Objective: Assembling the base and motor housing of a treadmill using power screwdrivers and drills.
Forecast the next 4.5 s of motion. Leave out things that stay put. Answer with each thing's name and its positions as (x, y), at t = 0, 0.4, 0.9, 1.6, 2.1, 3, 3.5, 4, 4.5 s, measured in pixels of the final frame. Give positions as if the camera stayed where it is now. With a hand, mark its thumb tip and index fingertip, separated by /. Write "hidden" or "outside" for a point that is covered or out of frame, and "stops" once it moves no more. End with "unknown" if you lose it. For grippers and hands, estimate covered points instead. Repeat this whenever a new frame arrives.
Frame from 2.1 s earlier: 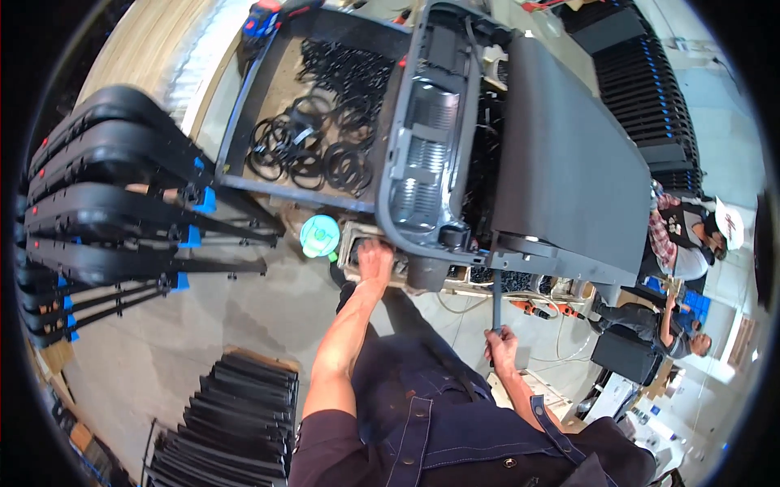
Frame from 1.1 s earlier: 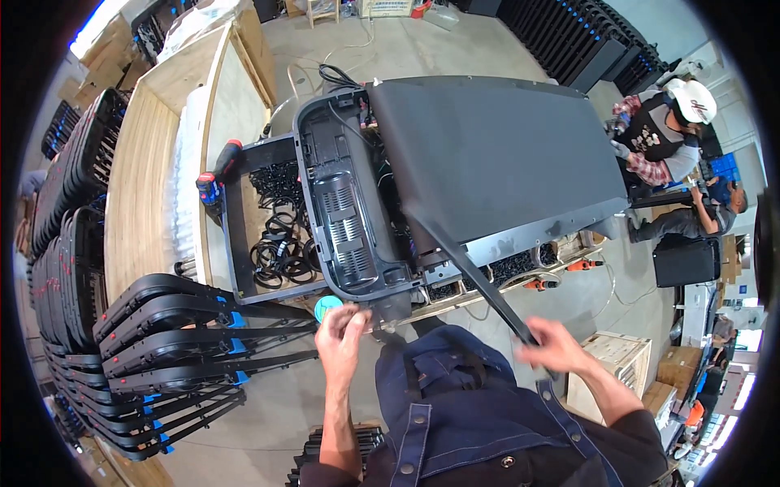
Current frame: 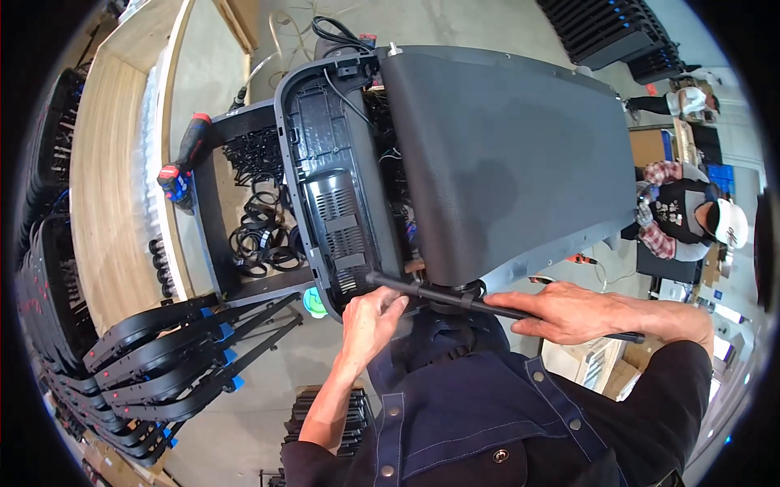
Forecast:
long black taped metal bar: (494, 308) (479, 320) (467, 332) (487, 323) (470, 327) (436, 347) (421, 378) (461, 329) (444, 353)
left hand: (405, 301)/(402, 294) (403, 300)/(400, 297) (408, 303)/(405, 296) (394, 291)/(392, 283) (393, 317)/(393, 314) (387, 317)/(390, 311) (388, 326)/(388, 324) (390, 321)/(392, 315) (383, 319)/(394, 314)
right hand: (516, 325)/(494, 290) (500, 357)/(487, 313) (495, 351)/(477, 304) (505, 370)/(506, 326) (485, 379)/(490, 358) (453, 369)/(456, 350) (455, 387)/(461, 367) (482, 368)/(487, 352) (475, 377)/(481, 358)

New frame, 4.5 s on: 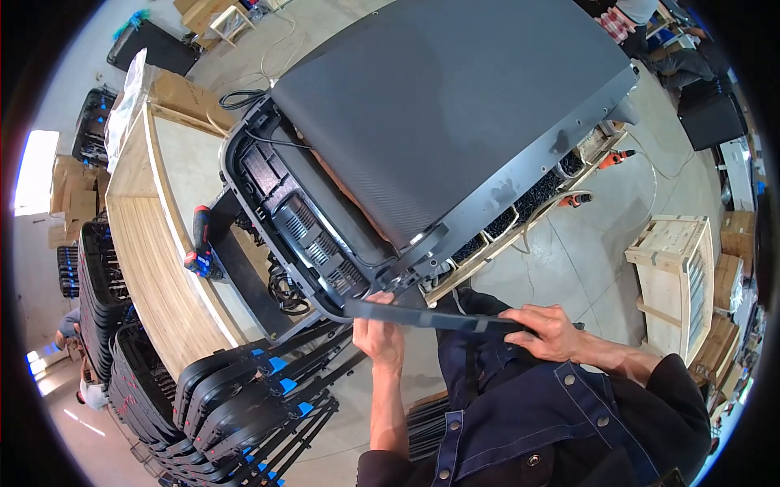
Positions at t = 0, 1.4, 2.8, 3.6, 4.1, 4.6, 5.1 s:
long black taped metal bar: (457, 323) (426, 349) (435, 366) (441, 264) (406, 228) (429, 269) (438, 288)
left hand: (385, 307)/(387, 298) (385, 302)/(384, 296) (355, 316)/(353, 310) (390, 279)/(393, 279) stops
right hand: (508, 340)/(504, 315) (480, 354)/(478, 326) (490, 366)/(483, 339) (468, 289)/(449, 246) (427, 256)/(405, 219) (429, 279)/(420, 242) (436, 290)/(420, 243)

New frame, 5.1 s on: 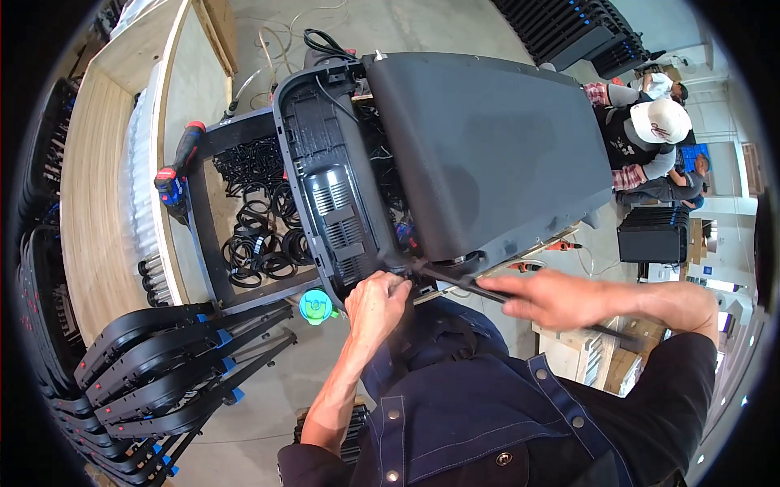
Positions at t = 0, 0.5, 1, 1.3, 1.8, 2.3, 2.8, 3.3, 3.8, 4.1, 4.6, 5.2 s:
long black taped metal bar: (502, 298) (489, 269) (487, 263) (496, 275) (490, 239) (502, 295) (491, 250) (510, 301) (490, 280) (500, 297) (498, 233) (501, 299)
right hand: (509, 298)/(487, 262) (509, 285)/(484, 256) (516, 281)/(489, 255) (518, 284)/(492, 265) (518, 275)/(491, 237) (522, 310)/(500, 283) (524, 280)/(501, 239) (527, 318)/(501, 283) (518, 316)/(497, 275) (515, 313)/(492, 282) (524, 268)/(498, 233) (517, 317)/(493, 282)

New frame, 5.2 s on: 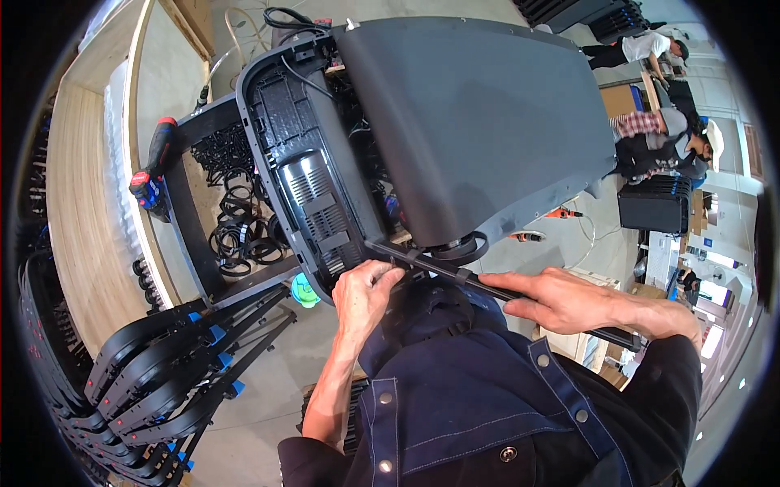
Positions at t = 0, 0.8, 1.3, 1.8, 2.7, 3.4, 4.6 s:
long black taped metal bar: (497, 290) (471, 289) (443, 308) (387, 316) (385, 343) (389, 351) hidden
left hand: (398, 272)/(392, 267) (383, 295)/(385, 287) (378, 293)/(384, 286) (379, 290)/(386, 281) (380, 286)/(385, 281) (358, 301)/(360, 296) (405, 324)/(400, 330)
right hand: (514, 310)/(489, 270) (497, 338)/(508, 330) (485, 351)/(486, 342) (450, 351)/(448, 335) (447, 368)/(455, 347) (448, 372)/(453, 356) (416, 243)/(419, 235)

